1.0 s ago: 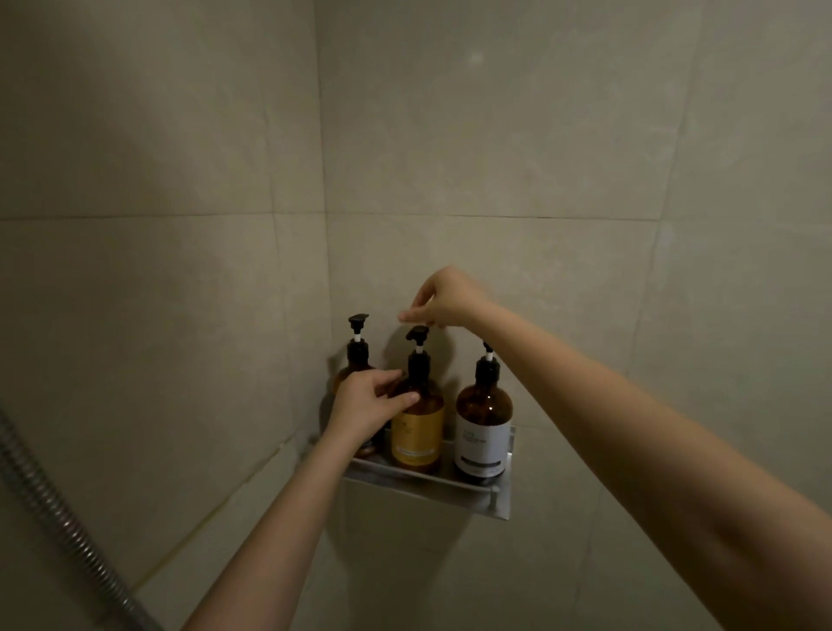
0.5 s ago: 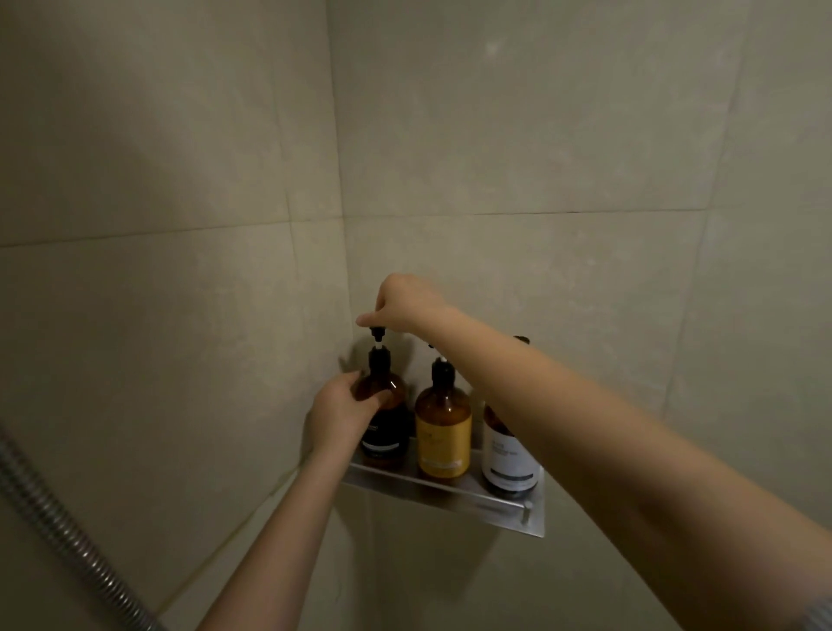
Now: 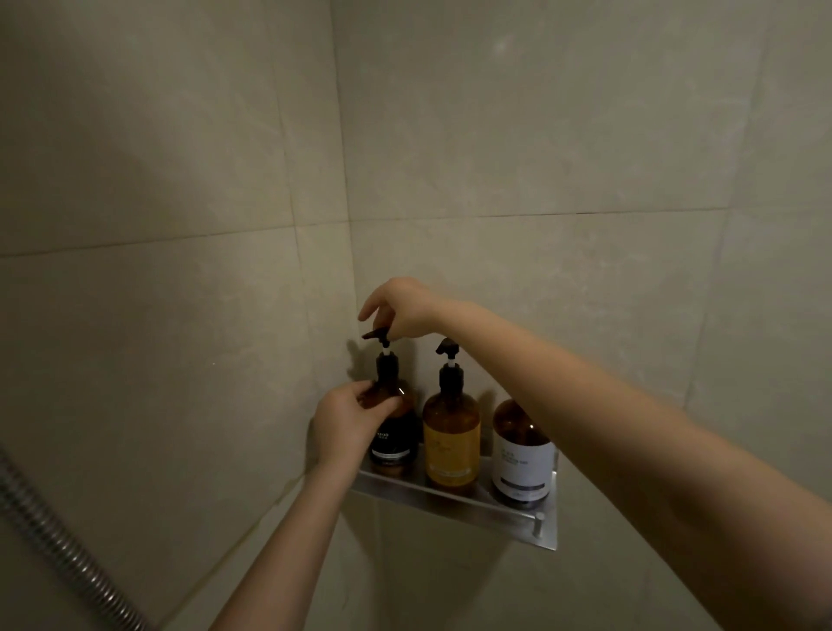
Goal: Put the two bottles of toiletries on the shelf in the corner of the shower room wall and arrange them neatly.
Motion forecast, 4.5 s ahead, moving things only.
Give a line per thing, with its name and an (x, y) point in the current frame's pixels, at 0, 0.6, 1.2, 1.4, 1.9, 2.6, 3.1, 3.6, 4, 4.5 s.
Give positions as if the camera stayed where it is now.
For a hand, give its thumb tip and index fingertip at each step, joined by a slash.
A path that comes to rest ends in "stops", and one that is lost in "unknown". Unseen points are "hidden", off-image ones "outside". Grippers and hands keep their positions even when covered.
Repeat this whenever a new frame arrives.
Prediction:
left hand: (400, 396)/(381, 382) (398, 399)/(372, 379) (399, 398)/(373, 378) (399, 400)/(375, 381) (401, 403)/(376, 382) (406, 400)/(379, 379) (401, 403)/(376, 382) (403, 401)/(375, 382) (404, 404)/(379, 382) (408, 404)/(386, 402)
right hand: (389, 335)/(362, 320) (380, 326)/(369, 337) (375, 326)/(377, 335) (415, 284)/(406, 280) (542, 469)/(555, 415) (502, 472)/(529, 413) (502, 475)/(529, 416) (499, 476)/(531, 418) (472, 296)/(459, 278) (383, 337)/(371, 322)

